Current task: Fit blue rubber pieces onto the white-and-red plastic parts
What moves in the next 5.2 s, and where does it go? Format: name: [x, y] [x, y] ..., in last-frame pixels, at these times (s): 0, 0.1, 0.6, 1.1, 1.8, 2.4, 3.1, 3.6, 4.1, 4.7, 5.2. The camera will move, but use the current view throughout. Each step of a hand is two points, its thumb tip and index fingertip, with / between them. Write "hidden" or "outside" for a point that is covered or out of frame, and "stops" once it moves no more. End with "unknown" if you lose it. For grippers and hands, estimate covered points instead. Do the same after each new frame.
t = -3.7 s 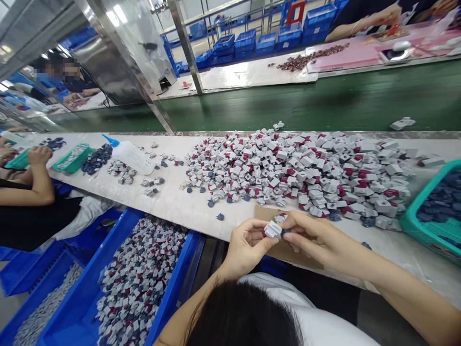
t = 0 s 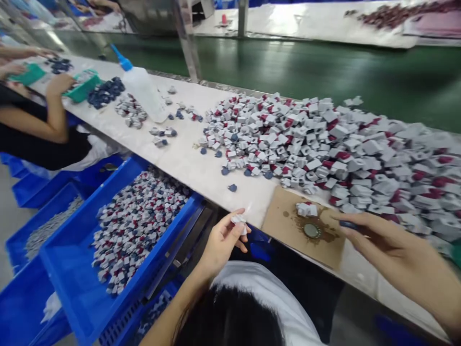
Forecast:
white-and-red plastic part: [240, 224] [253, 221] [266, 206] [276, 209] [296, 221] [323, 216] hidden hidden hidden hidden hidden
blue rubber piece: [351, 226] [338, 226] [323, 230] [311, 226] [312, 225] [340, 225] hidden hidden hidden hidden hidden
white-and-red plastic part: [353, 101] [353, 101] [353, 101] [353, 101] [353, 101] [353, 101] [353, 101] [289, 41] [300, 50] [267, 198] [270, 206]
blue rubber piece: hidden hidden hidden hidden hidden hidden hidden hidden [424, 222] [329, 228] [311, 227]
left hand: [245, 223]/[243, 212] [261, 224]/[255, 212] [277, 211]/[268, 204] [286, 217]/[275, 201] [307, 232]/[297, 211] [332, 233]/[316, 215] [154, 202]/[143, 203] [277, 65]/[271, 63] [274, 83]/[267, 90] [279, 195]/[277, 197] [285, 210]/[280, 203]
right hand: [338, 232]/[329, 217] [333, 232]/[325, 217] [322, 232]/[316, 230] [319, 231]/[310, 234] [315, 225]/[304, 230] [358, 138]/[302, 168] unknown

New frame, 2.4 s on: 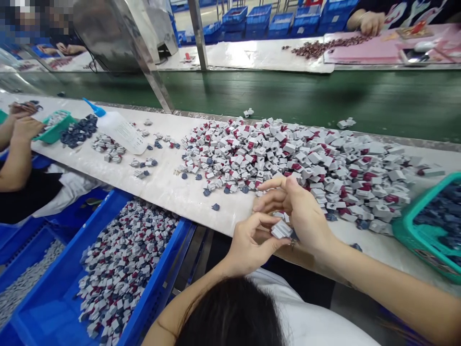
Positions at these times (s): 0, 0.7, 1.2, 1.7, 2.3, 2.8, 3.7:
white-and-red plastic part: [249, 112] [249, 112] [233, 96] [229, 113] [248, 213] [251, 219] [266, 237]
blue rubber piece: hidden hidden hidden [357, 216] [299, 232] [287, 233] [275, 233]
left hand: [292, 241]/[281, 226] [143, 236]/[132, 240] [236, 98]/[231, 96] [233, 118]/[230, 121] [252, 212]/[253, 213] [259, 225]/[256, 218] [272, 243]/[271, 232]

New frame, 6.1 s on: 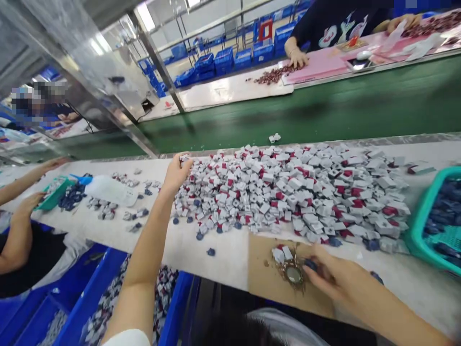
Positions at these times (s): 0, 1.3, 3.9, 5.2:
white-and-red plastic part: [184, 158] [271, 290] hidden hidden
blue rubber piece: [310, 264] [280, 311] hidden hidden
white-and-red plastic part: [274, 138] [274, 138] [212, 243] [258, 274]
left hand: [192, 163]/[190, 157] [280, 328]/[267, 297] [215, 238]/[219, 231] [265, 288]/[264, 284]
right hand: [307, 274]/[305, 274] [278, 317]/[280, 317] [444, 240]/[442, 233] [302, 283]/[297, 280]

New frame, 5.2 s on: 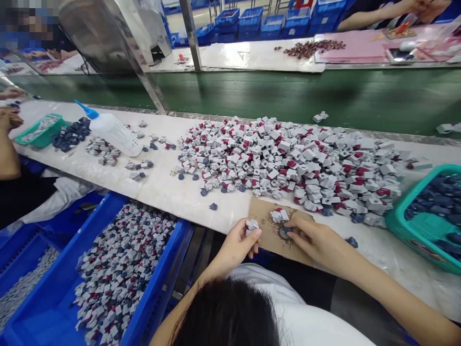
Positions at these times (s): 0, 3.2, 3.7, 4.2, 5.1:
white-and-red plastic part: [321, 117] [231, 96] [202, 211] [221, 208] [252, 212]
left hand: [262, 229]/[259, 231] [234, 111]/[231, 110] [201, 201]/[205, 201] [230, 214]/[222, 206] [257, 221]/[251, 208]

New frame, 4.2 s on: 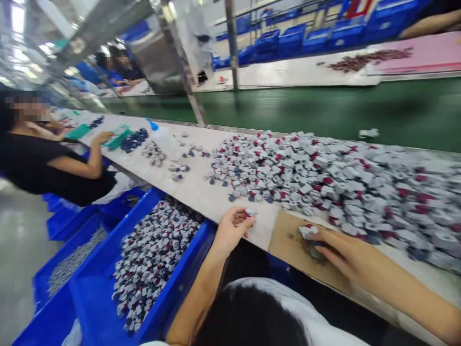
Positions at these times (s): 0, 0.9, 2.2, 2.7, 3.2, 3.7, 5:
white-and-red plastic part: [250, 213] [282, 223] [210, 219] hidden hidden hidden hidden
blue rubber piece: [317, 245] hidden [217, 219] hidden hidden hidden hidden
white-and-red plastic part: [369, 134] [369, 134] [369, 134] [369, 134] [315, 99] [261, 199] [298, 238]
blue rubber piece: hidden hidden hidden hidden hidden [336, 254] [320, 247]
left hand: [259, 220]/[250, 212] [286, 231]/[280, 219] [218, 226]/[214, 220] [282, 122]/[281, 115] [294, 115]/[286, 115] [265, 200]/[257, 200] [309, 247]/[305, 243]

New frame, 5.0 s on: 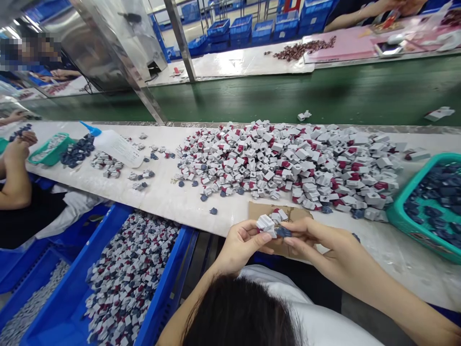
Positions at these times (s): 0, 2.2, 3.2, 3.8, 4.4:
white-and-red plastic part: [304, 115] [253, 103] [244, 226] [255, 226] [263, 230]
blue rubber piece: hidden [374, 211] [287, 233] [287, 229] [278, 230]
left hand: [274, 235]/[272, 229] [264, 95]/[261, 94] [246, 230]/[243, 222] [258, 232]/[255, 220] [265, 236]/[261, 222]
right hand: [287, 238]/[276, 232] [370, 214]/[360, 208] [288, 234]/[288, 238] [287, 231]/[287, 235] [280, 235]/[277, 231]

